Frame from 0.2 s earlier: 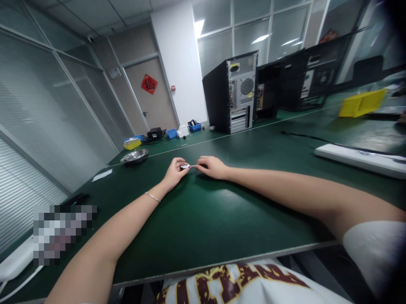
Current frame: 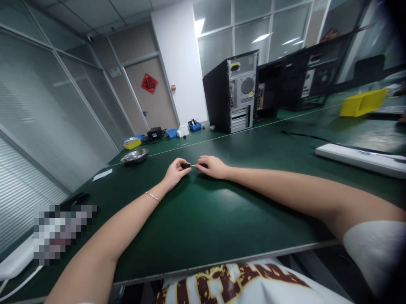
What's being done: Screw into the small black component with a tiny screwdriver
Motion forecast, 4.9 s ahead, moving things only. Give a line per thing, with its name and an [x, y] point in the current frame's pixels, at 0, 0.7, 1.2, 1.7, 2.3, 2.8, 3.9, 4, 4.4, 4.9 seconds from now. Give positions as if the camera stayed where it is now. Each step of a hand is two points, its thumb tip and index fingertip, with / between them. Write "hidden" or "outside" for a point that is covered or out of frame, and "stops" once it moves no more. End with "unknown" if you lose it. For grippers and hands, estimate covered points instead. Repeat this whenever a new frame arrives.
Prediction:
small black component: [185, 165] [187, 166] [187, 167] [188, 167] [189, 167] [188, 172] [192, 173] [191, 173] [190, 166] [192, 168]
left hand: [192, 169]/[187, 164] [190, 167]/[193, 163] [190, 167]/[194, 162] [191, 167]/[193, 163] [191, 166]/[192, 162] [194, 171]/[197, 173] [199, 176]/[194, 173] [198, 176]/[195, 172] [194, 173]/[192, 163] [197, 176]/[195, 165]
right hand: [196, 167]/[197, 169] [197, 164]/[198, 168] [197, 165]/[198, 168] [196, 166]/[196, 169] [195, 165]/[196, 169] [196, 164]/[197, 168] [200, 174]/[194, 169] [200, 174]/[194, 169] [196, 170]/[192, 158] [196, 171]/[190, 157]

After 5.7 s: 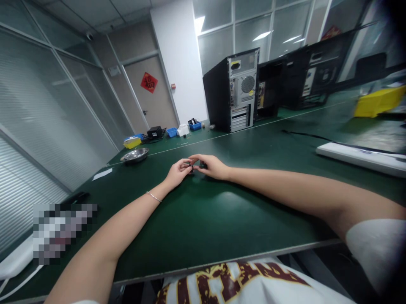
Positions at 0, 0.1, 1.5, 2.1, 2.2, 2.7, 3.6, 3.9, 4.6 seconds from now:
right hand: [196, 168]/[188, 160] [196, 167]/[189, 159] [196, 174]/[194, 174] [196, 172]/[195, 170] [196, 169]/[197, 167] [196, 165]/[200, 169] stops

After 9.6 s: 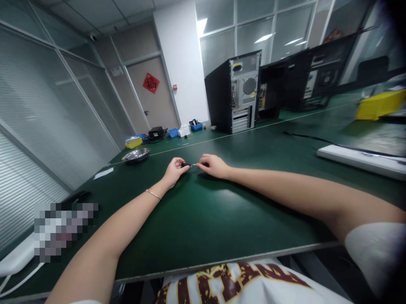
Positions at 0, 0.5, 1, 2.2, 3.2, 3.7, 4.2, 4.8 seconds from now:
small black component: [185, 165] [188, 164] [190, 166] [189, 165] [189, 167] [190, 168] [191, 170] [190, 172]
left hand: [190, 167]/[183, 162] [192, 167]/[193, 161] [192, 167]/[194, 164] [191, 165]/[191, 162] [195, 170]/[194, 166] [194, 169]/[193, 165] [193, 166]/[192, 165] [196, 170]/[194, 174]

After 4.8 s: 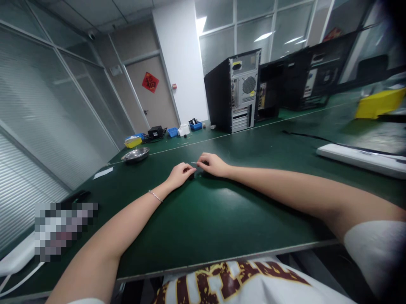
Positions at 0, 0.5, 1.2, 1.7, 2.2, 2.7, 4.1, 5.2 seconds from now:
left hand: [196, 169]/[194, 173] [195, 182]/[195, 172] [195, 177]/[194, 167] [195, 177]/[195, 167] [198, 175]/[195, 166] [198, 176]/[195, 167] [191, 165]/[194, 164] [192, 166]/[193, 163]
right hand: [197, 164]/[198, 167] [199, 177]/[197, 170] [200, 176]/[197, 169] [199, 177]/[200, 174] [195, 170]/[195, 165] [195, 171]/[194, 166] [194, 168]/[194, 165] [197, 165]/[195, 166]

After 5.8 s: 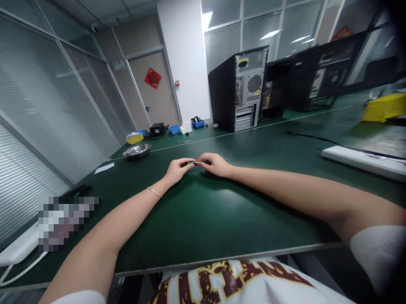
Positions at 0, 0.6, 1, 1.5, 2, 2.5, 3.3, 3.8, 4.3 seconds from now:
left hand: [194, 165]/[196, 162] [195, 165]/[196, 160] [193, 163]/[190, 154] [194, 165]/[193, 158] [193, 163]/[197, 158] [195, 165]/[198, 162] [197, 170]/[196, 168] stops

